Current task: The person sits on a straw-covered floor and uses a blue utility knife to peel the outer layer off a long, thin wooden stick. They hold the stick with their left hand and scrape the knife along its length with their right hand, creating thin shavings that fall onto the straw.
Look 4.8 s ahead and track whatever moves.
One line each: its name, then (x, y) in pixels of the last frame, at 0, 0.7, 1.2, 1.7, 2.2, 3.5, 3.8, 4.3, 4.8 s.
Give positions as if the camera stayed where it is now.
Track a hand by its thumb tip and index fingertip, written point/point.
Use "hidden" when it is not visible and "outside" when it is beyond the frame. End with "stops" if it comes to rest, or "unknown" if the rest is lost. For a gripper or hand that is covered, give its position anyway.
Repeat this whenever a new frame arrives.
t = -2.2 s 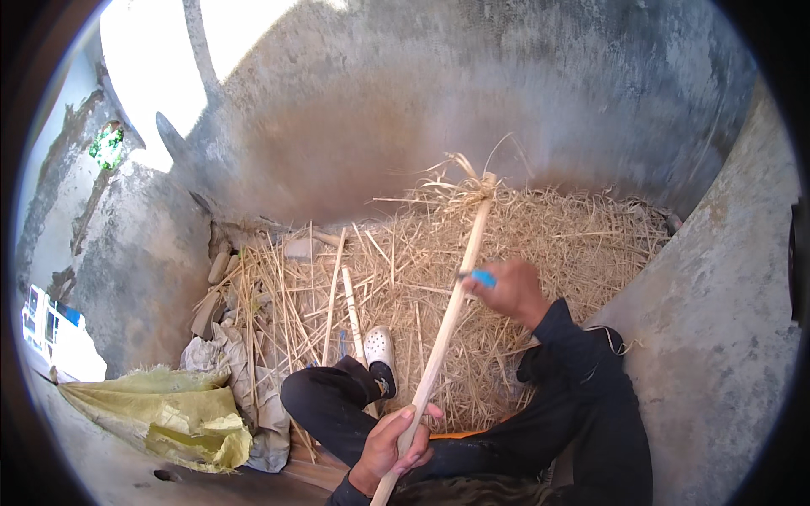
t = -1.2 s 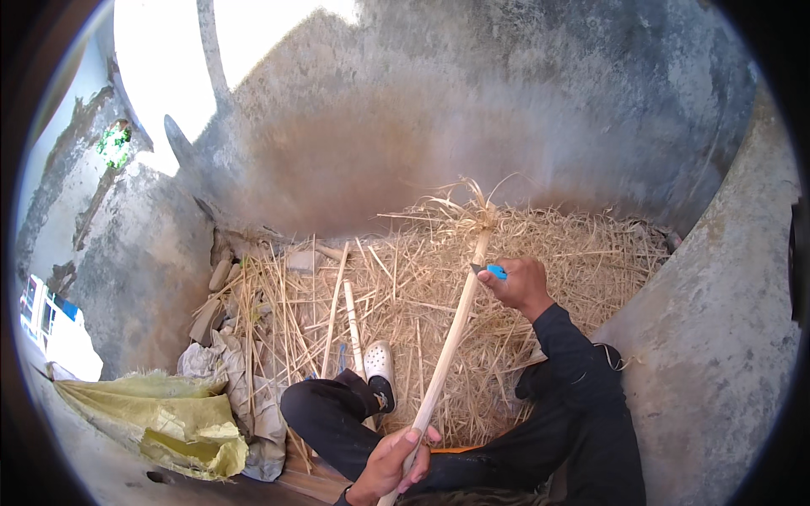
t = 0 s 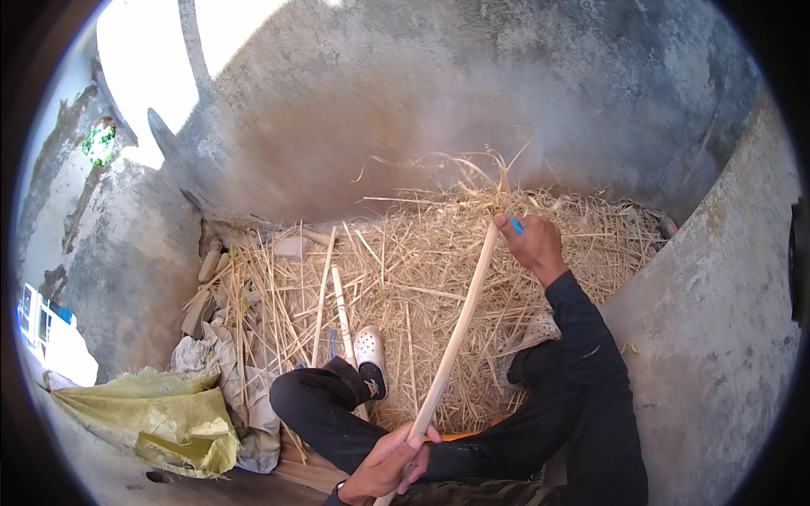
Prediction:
long thin wooden stick: (452, 352) (428, 341) (428, 346) (420, 355) (426, 346) (418, 350) (423, 347) (432, 349) (446, 356)
blue utility knife: (516, 225) (461, 297) (462, 301) (476, 273) (459, 315) (455, 307) (463, 298) (488, 248) (513, 224)
left hand: (413, 436)/(432, 440) (415, 431)/(425, 417) (411, 442)/(422, 430) (403, 445)/(418, 434) (410, 448)/(421, 427) (389, 420)/(415, 422) (396, 414)/(423, 415) (395, 424)/(422, 425) (405, 430)/(432, 435)
right hand: (476, 238)/(496, 253) (436, 314)/(474, 298) (446, 289)/(470, 289) (454, 280)/(478, 287) (436, 320)/(470, 315) (431, 319)/(465, 313) (437, 322)/(476, 302) (460, 259)/(488, 269) (491, 218)/(514, 237)

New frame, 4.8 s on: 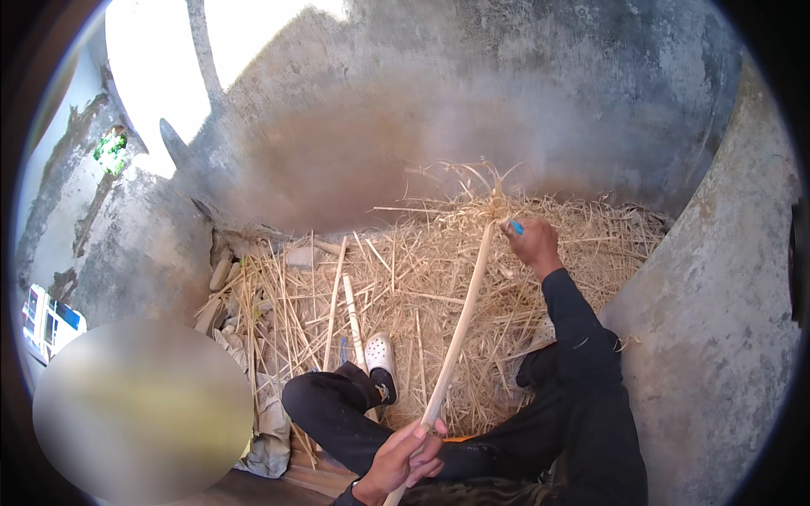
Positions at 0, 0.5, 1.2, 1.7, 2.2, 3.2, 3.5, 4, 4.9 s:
long thin wooden stick: (454, 352) (345, 270) (357, 298) (453, 302) (483, 306) (430, 320) (430, 329) (422, 329) (411, 322)
blue utility knife: (516, 228) (508, 248) (493, 280) (521, 257) (519, 253) (462, 305) (460, 300) (448, 326) (450, 328)
left hand: (415, 424)/(442, 430) (341, 317)/(365, 323) (386, 271)/(403, 251) (449, 350)/(431, 330) (430, 421)/(445, 428) (422, 378)/(429, 365) (421, 387)/(420, 384) (416, 397)/(416, 392) (407, 381)/(423, 374)
right hand: (495, 222)/(518, 241) (485, 250)/(509, 272) (480, 255)/(466, 274) (512, 231)/(511, 254) (508, 230)/(505, 255) (435, 330)/(469, 323) (432, 328)/(464, 322) (432, 331)/(465, 323) (431, 335)/(464, 328)

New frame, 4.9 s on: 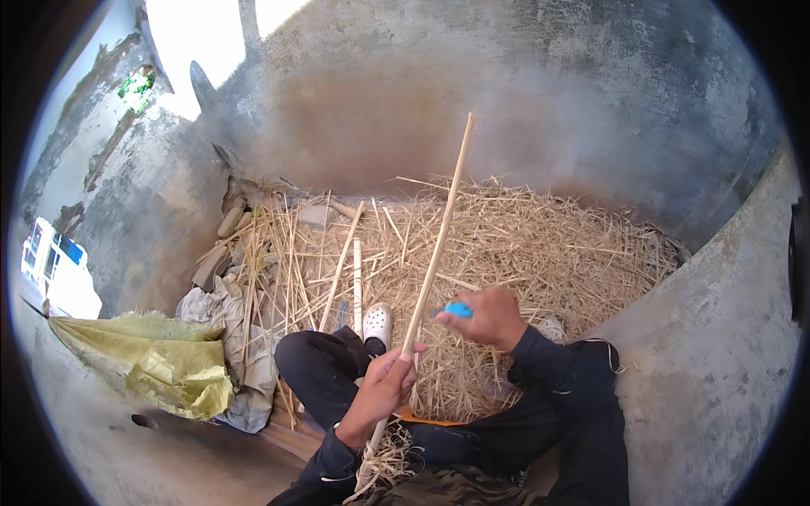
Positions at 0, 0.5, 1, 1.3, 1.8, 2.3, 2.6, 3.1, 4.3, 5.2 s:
long thin wooden stick: (424, 296) (438, 309) (439, 313) (450, 323) (441, 302) (457, 297) (434, 291) (437, 289) (450, 296) (450, 290)
blue utility knife: (461, 310) (465, 297) (463, 307) (513, 233) (476, 275) (502, 257) (453, 320) (443, 342) (477, 281) (477, 300)
left hand: (409, 356)/(426, 351) (426, 365)/(434, 356) (423, 374)/(429, 362) (423, 402)/(432, 391) (408, 370)/(431, 366) (423, 377)/(441, 371) (413, 371)/(420, 357) (411, 379)/(408, 358) (412, 411)/(406, 388) (410, 393)/(430, 385)
right hand: (442, 313)/(474, 313) (436, 321)/(471, 315) (440, 313)/(477, 311) (506, 227)/(530, 244) (456, 269)/(461, 285) (481, 254)/(491, 269) (434, 323)/(469, 320) (424, 346)/(459, 334) (455, 289)/(485, 296) (457, 305)/(489, 303)

